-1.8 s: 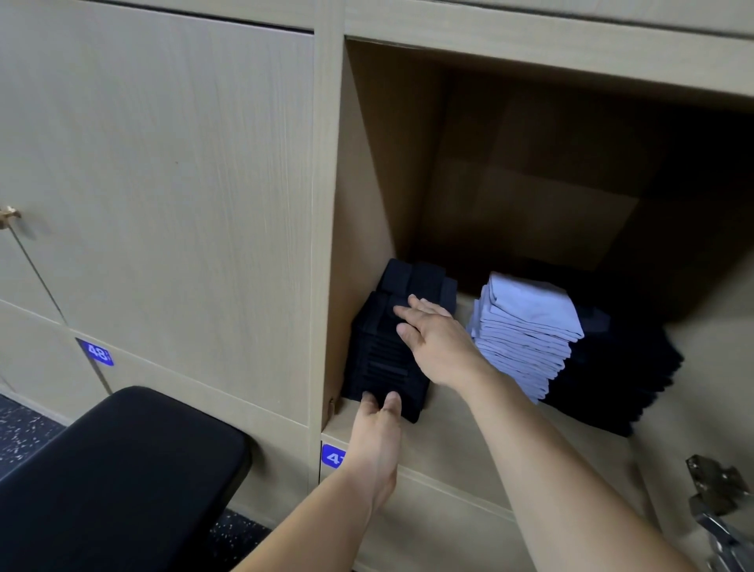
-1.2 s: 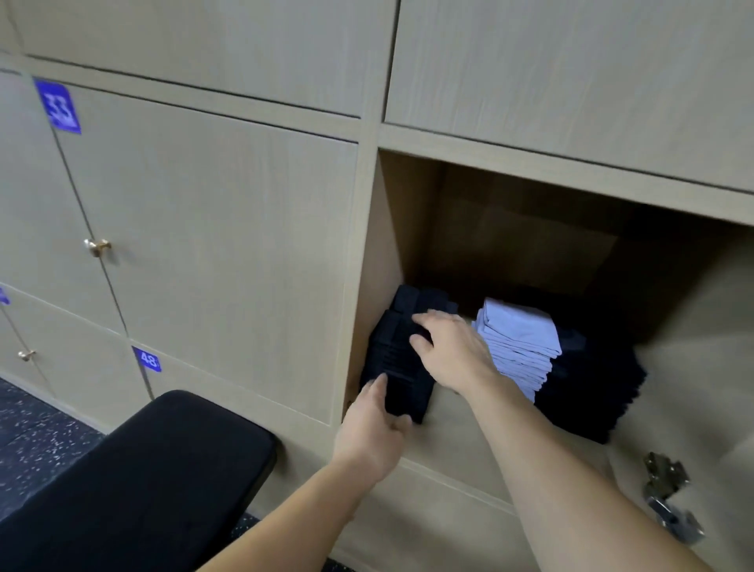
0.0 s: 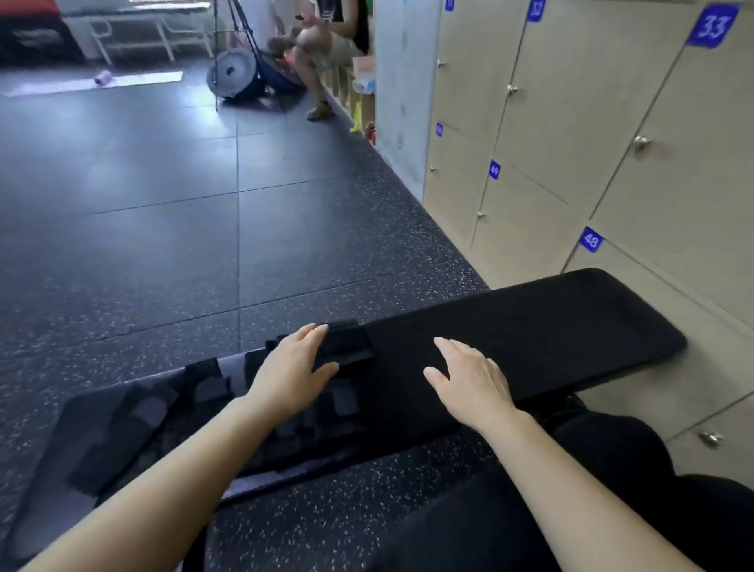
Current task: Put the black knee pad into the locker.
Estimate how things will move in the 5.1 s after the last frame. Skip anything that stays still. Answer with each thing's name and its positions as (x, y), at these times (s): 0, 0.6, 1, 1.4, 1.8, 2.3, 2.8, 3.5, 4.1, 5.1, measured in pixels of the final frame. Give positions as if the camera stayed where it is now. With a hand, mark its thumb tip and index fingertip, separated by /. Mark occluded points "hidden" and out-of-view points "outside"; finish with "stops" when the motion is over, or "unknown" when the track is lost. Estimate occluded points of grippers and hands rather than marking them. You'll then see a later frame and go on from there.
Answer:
black knee pad: (351, 346) (351, 346) (345, 346) (395, 342) (453, 342) (461, 339) (478, 333) (476, 334) (479, 331) (522, 300)
black knee pad: hidden (296, 344) (297, 345) (346, 335) (405, 326) (412, 324) (428, 316) (441, 321) (455, 318) (497, 289)
black knee pad: hidden hidden hidden (327, 337) (383, 324) (386, 318) (403, 309) (421, 316) (439, 312) (476, 279)
black knee pad: hidden (327, 395) (327, 393) (377, 391) (424, 387) (430, 376) (448, 364) (472, 376) (472, 376) hidden
black knee pad: hidden hidden (263, 362) (310, 344) (367, 325) (368, 322) (385, 315) (384, 320) stops
left hand: (337, 363)/(324, 321) (308, 408)/(285, 358) (320, 414)/(297, 364) (363, 412)/(346, 356) (397, 400)/(396, 341) (400, 393)/(391, 329) (419, 382)/(408, 322) (429, 326)/(408, 310) (441, 322)/(425, 314) (492, 288)/(469, 268)
right hand: (428, 362)/(436, 338) (333, 392)/(337, 347) (319, 402)/(324, 354) (358, 395)/(373, 352) (400, 387)/(425, 346) (408, 376)/(432, 341) (432, 363)/(454, 332) (479, 327)/(506, 333) (489, 329)/(500, 329) (518, 300)/(532, 290)

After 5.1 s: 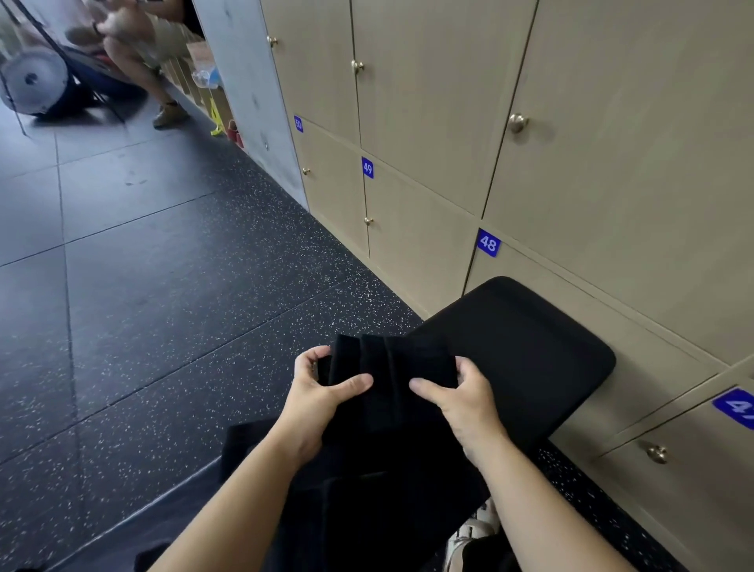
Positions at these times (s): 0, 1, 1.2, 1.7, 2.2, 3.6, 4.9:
black knee pad: (422, 368) outside outside outside outside outside hidden
black knee pad: (379, 377) outside outside outside outside outside outside
black knee pad: (349, 368) outside outside outside outside outside outside
black knee pad: (326, 372) outside outside outside outside outside outside
left hand: (372, 381)/(337, 348) outside outside outside outside outside outside
right hand: (412, 386)/(428, 363) outside outside outside outside outside outside

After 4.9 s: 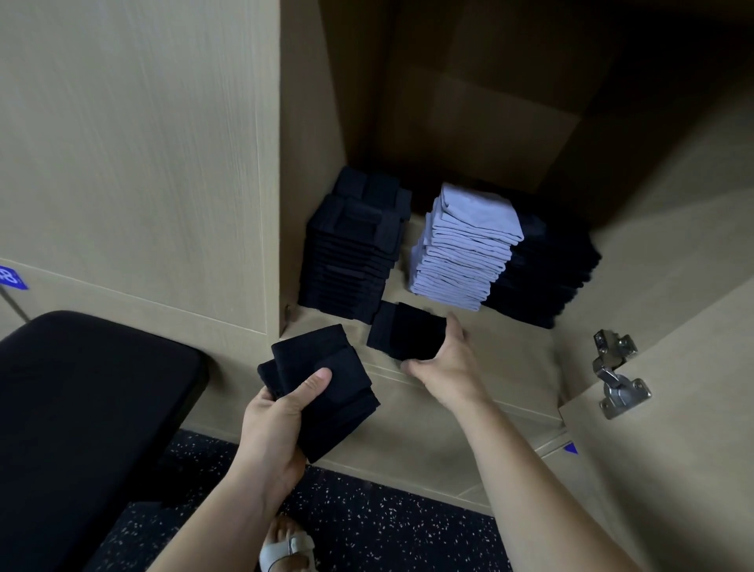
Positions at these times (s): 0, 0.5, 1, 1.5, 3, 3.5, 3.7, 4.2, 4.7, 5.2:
black knee pad: (328, 382) (327, 384) (335, 383) (338, 383) (426, 314) (416, 322) (416, 324) (430, 332) stops
black knee pad: (270, 375) (269, 376) (279, 374) (285, 374) (339, 373) (344, 373) (341, 371) (338, 392) (409, 406) (451, 303)
left hand: (333, 374)/(321, 363) (334, 375)/(323, 365) (344, 376)/(334, 363) (347, 375)/(336, 364) (326, 361)/(327, 346) (329, 363)/(332, 348) (326, 361)/(327, 345) (321, 386)/(316, 366) (352, 406)/(356, 434) (369, 321)/(367, 301)
right hand: (402, 360)/(445, 311) (385, 357)/(431, 291) (407, 356)/(424, 295) (405, 346)/(425, 282) (451, 306)/(449, 307) (449, 305)/(455, 304) (448, 319)/(458, 312) (409, 374)/(417, 369) (441, 429)/(460, 465) (478, 323)/(476, 318)

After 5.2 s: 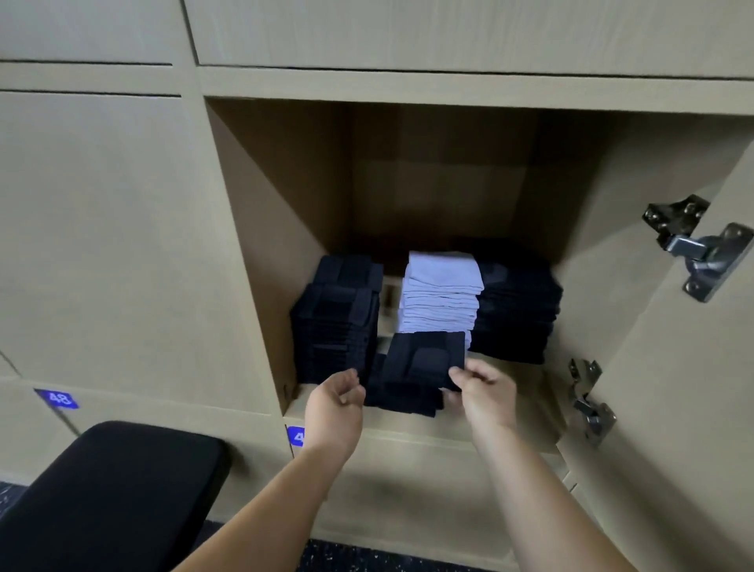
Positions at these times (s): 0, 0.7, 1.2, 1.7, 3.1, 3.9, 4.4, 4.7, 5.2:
black knee pad: (424, 360) (405, 379) stops
left hand: (353, 389)/(352, 370) (360, 406)/(356, 382) (364, 389)/(356, 378) (354, 405)/(365, 398) unknown
right hand: (453, 373)/(449, 369) (436, 383)/(431, 376) (438, 382)/(433, 380) (436, 395)/(448, 378) unknown

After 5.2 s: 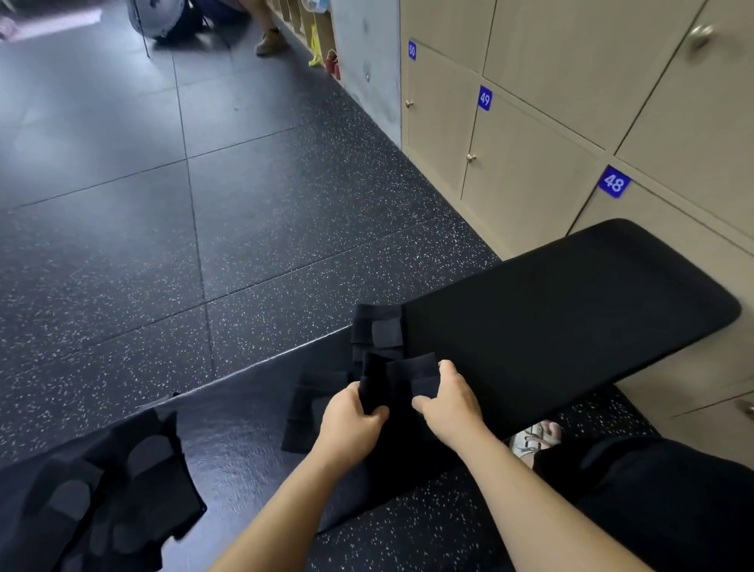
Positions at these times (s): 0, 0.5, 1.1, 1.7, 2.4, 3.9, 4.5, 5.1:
black knee pad: (412, 383) (468, 368) outside outside outside outside stops
black knee pad: (372, 383) (415, 366) (730, 302) outside outside outside outside outside
left hand: (382, 412)/(381, 407) (437, 390)/(445, 392) outside/(742, 318) outside outside outside outside outside
right hand: (417, 394)/(438, 359) (467, 380)/(477, 352) outside outside outside outside outside outside

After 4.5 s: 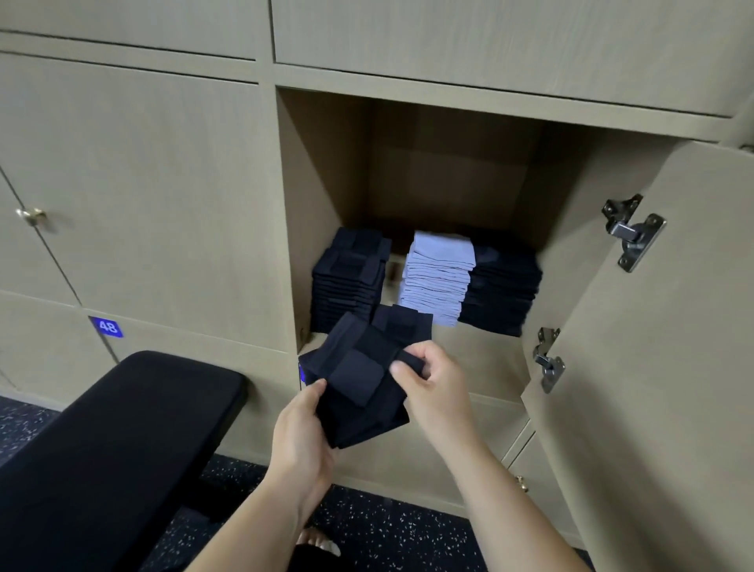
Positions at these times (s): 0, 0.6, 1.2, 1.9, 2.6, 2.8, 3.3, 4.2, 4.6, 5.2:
black knee pad: (359, 361) (424, 313) (397, 323) (386, 322) (386, 322) (386, 322) hidden hidden hidden hidden
black knee pad: (359, 419) (343, 348) (323, 354) (325, 364) (427, 344) (439, 323) (407, 309) (396, 315) (408, 314) (408, 314)
black knee pad: hidden (348, 402) (331, 409) (336, 412) (320, 387) (320, 385) (326, 399) (330, 386) (357, 374) (410, 309)
left hand: (327, 379)/(344, 371) (332, 359)/(342, 361) (311, 365)/(323, 369) (302, 376)/(321, 368) (316, 392)/(280, 371) (317, 395)/(316, 386) (325, 407)/(325, 398) (330, 393)/(328, 376) (356, 381)/(349, 375) (370, 307)/(373, 294)
right hand: (396, 365)/(398, 362) (446, 309)/(448, 309) (422, 310)/(428, 310) (381, 364)/(381, 363) (450, 350)/(454, 343) (460, 321)/(461, 311) (428, 304)/(427, 297) (425, 302)/(436, 296) (377, 400)/(382, 415) (435, 320)/(438, 323)

